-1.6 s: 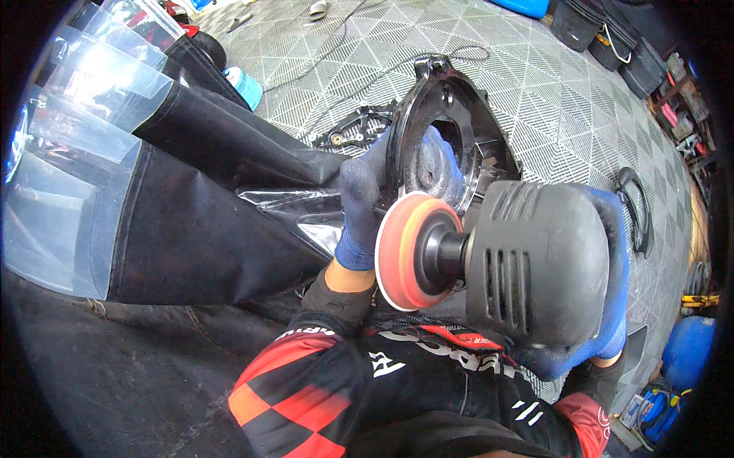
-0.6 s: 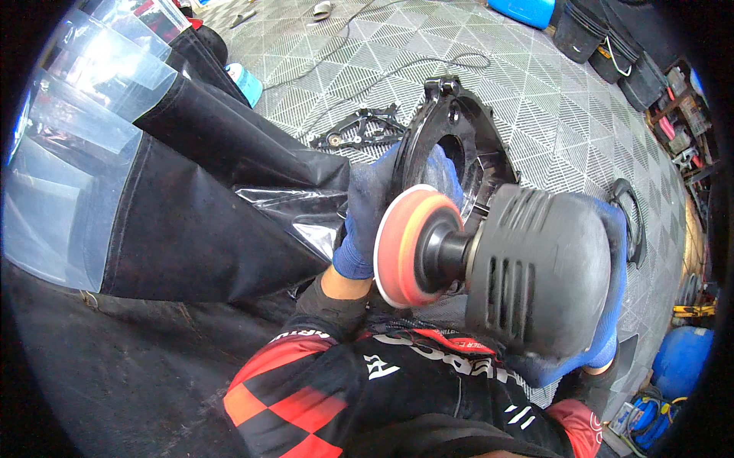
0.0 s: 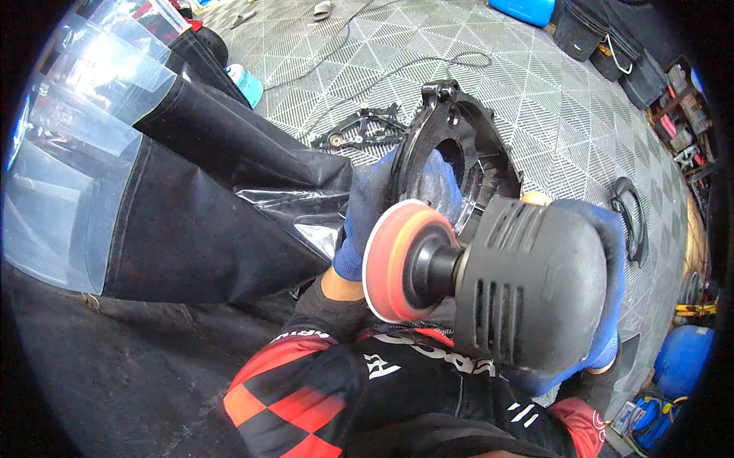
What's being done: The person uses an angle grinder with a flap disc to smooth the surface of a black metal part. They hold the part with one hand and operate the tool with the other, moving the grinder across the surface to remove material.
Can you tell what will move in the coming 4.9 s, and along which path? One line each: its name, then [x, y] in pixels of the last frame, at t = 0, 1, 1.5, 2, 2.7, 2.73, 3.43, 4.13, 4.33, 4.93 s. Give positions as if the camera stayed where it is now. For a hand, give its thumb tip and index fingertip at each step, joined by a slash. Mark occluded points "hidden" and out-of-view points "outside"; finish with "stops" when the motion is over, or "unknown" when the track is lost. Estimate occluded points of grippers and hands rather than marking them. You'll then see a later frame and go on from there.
gray angle grinder with orange pad: [516, 282] [524, 256] [514, 278] [510, 278] [539, 250] [539, 243] [558, 238] [556, 218] stops
black metal engine cover with round opening: [459, 172] [456, 162] [460, 174] [459, 173] [464, 159] [465, 157] [478, 157] stops
left hand: [398, 164]/[428, 169] [412, 182]/[429, 176] [418, 190]/[427, 177] [425, 198]/[430, 177] [433, 207]/[433, 175] [433, 208]/[432, 175] [430, 207]/[434, 175] [412, 199]/[425, 181] [422, 202]/[431, 180] [421, 211]/[425, 186]
right hand: [511, 387]/[562, 214] [510, 387]/[568, 197] [514, 394]/[572, 198] [521, 379]/[565, 200] [519, 373]/[572, 188] [525, 378]/[578, 183] [524, 343]/[580, 165] [523, 306]/[577, 158] [539, 304]/[584, 148] [540, 298]/[584, 154]

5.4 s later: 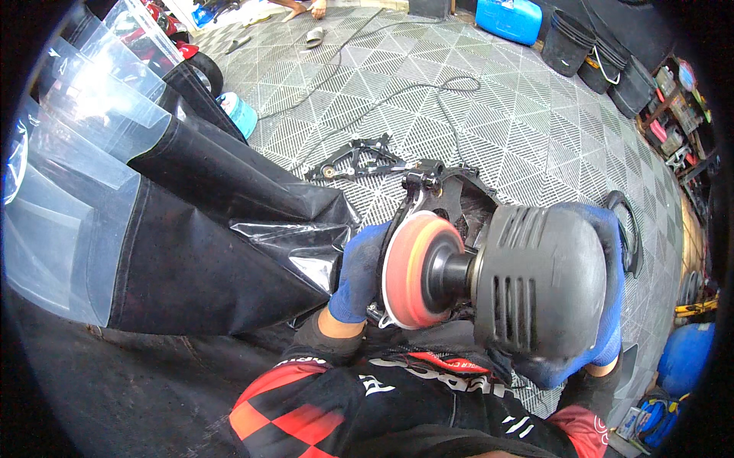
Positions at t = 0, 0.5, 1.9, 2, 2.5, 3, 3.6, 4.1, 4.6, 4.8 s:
gray angle grinder with orange pad: [526, 279] [533, 262] [519, 284] [523, 284] [525, 275] hidden hidden hidden hidden hidden
black metal engine cover with round opening: [459, 206] [465, 199] [453, 211] [458, 210] [458, 204] [452, 222] [453, 215] [452, 212] [468, 195] [455, 226]
left hand: [407, 249]/[409, 227] [403, 255]/[402, 236] [415, 266]/[412, 240] [414, 267]/[410, 240] [417, 270]/[414, 242] [419, 266]/[416, 243] [411, 260]/[405, 240] [416, 257]/[414, 236] [421, 248]/[422, 228] [425, 247]/[430, 229]
right hand: [501, 369]/[565, 201] [514, 366]/[559, 199] [506, 389]/[564, 212] [504, 377]/[556, 211] [514, 379]/[556, 211] unknown

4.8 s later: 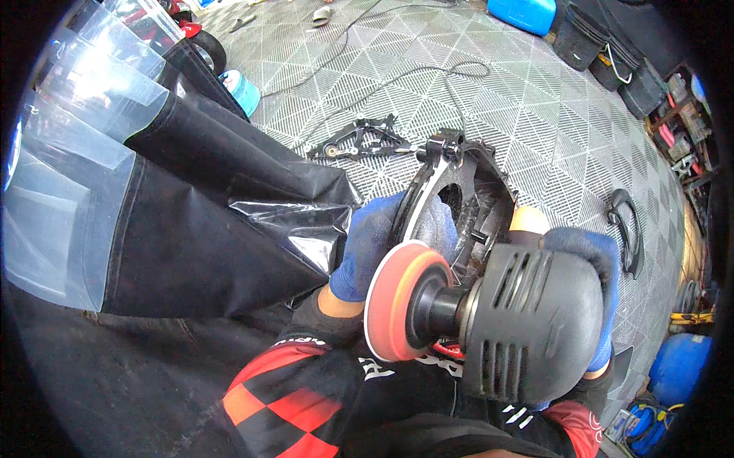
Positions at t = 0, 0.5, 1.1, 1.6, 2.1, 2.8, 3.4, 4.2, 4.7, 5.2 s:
gray angle grinder with orange pad: hidden hidden [515, 316] [509, 325] [507, 329] [497, 336] [501, 326] [495, 312] [504, 300] [492, 309]
black metal engine cover with round opening: [461, 212] [455, 213] [458, 208] [457, 209] [457, 212] [455, 207] [453, 204] [442, 191] [450, 184] [446, 186]
left hand: [429, 232]/[434, 213] [421, 227]/[424, 199] [416, 219]/[421, 188] [421, 225]/[424, 190] [425, 227]/[427, 189] [431, 227]/[424, 171] [426, 226]/[418, 169] [421, 201]/[408, 155] [406, 190]/[403, 153] [373, 171]/[405, 152]

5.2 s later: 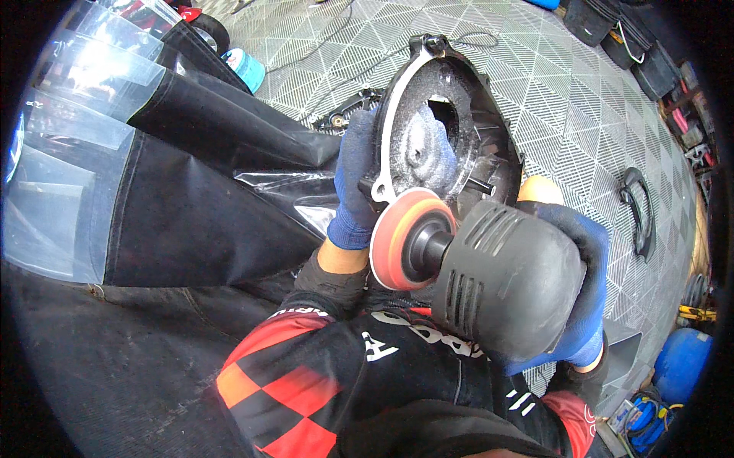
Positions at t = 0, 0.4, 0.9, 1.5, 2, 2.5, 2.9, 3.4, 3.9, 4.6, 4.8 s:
gray angle grinder with orange pad: [495, 273] [496, 266] [489, 280] [496, 271] [543, 260] [632, 289] [661, 308] [644, 338] [629, 323] [621, 297] [618, 291]
black metal engine cover with round opening: [450, 143] [449, 141] [452, 141] [450, 139] [446, 138] [513, 132] [541, 172] [530, 185] [486, 187] [568, 273] [568, 269]
left hand: [373, 129]/[405, 110] [362, 119]/[403, 100] [366, 117]/[404, 101] [370, 127]/[397, 100] [339, 76]/[400, 55] outside [637, 83]/[630, 111] [655, 166]/[635, 182] [632, 186]/[616, 171] [598, 233]/[601, 182] [600, 246]/[610, 180]
right hand: [492, 367]/[550, 218] [490, 364]/[550, 210] [486, 369]/[549, 220] [497, 358]/[547, 213] [530, 321]/[588, 222] [593, 329]/[648, 251] [670, 357]/[676, 264] [671, 368]/[680, 317] [648, 332]/[649, 298] [625, 334]/[636, 223] [623, 331]/[625, 222]

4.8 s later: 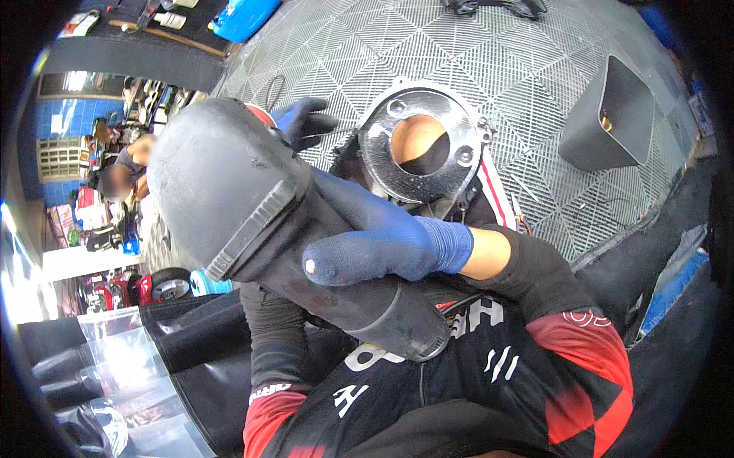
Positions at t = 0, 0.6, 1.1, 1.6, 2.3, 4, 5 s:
gray angle grinder with orange pad: [292, 229] [342, 269] [350, 229] [352, 212] [357, 205] [367, 207] [370, 203]
left hand: [269, 220]/[276, 136] [149, 251]/[231, 164] [179, 217]/[271, 155] [189, 184]/[275, 131] [195, 168]/[278, 119] [203, 154]/[284, 115] [200, 142]/[284, 112]
right hand: [311, 259]/[253, 181] [302, 248]/[284, 230] [406, 249]/[328, 254] [396, 228]/[327, 236] [381, 200]/[335, 224] [389, 177]/[343, 236] [395, 169]/[340, 232]

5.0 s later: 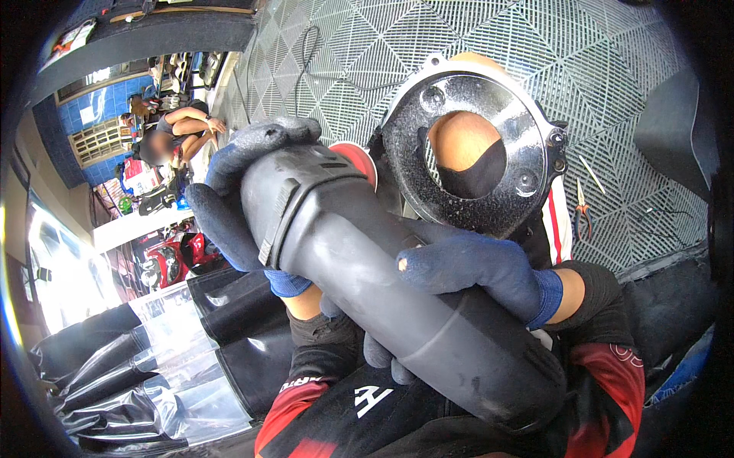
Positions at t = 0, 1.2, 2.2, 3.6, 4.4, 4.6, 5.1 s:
gray angle grinder with orange pad: [378, 275] [383, 273] [391, 270] [402, 270] [409, 252] [417, 260] [417, 245]
left hand: [179, 201]/[265, 141] [180, 190]/[269, 131] [183, 181]/[267, 115] [180, 181]/[266, 103] [173, 154]/[262, 73] [180, 162]/[277, 69] [175, 137]/[259, 52]
right hand: [401, 265]/[346, 295] [399, 268]/[353, 282] [420, 266]/[365, 269] [429, 265]/[371, 250] [442, 263]/[379, 262] [453, 251]/[379, 253] [464, 252]/[383, 236]

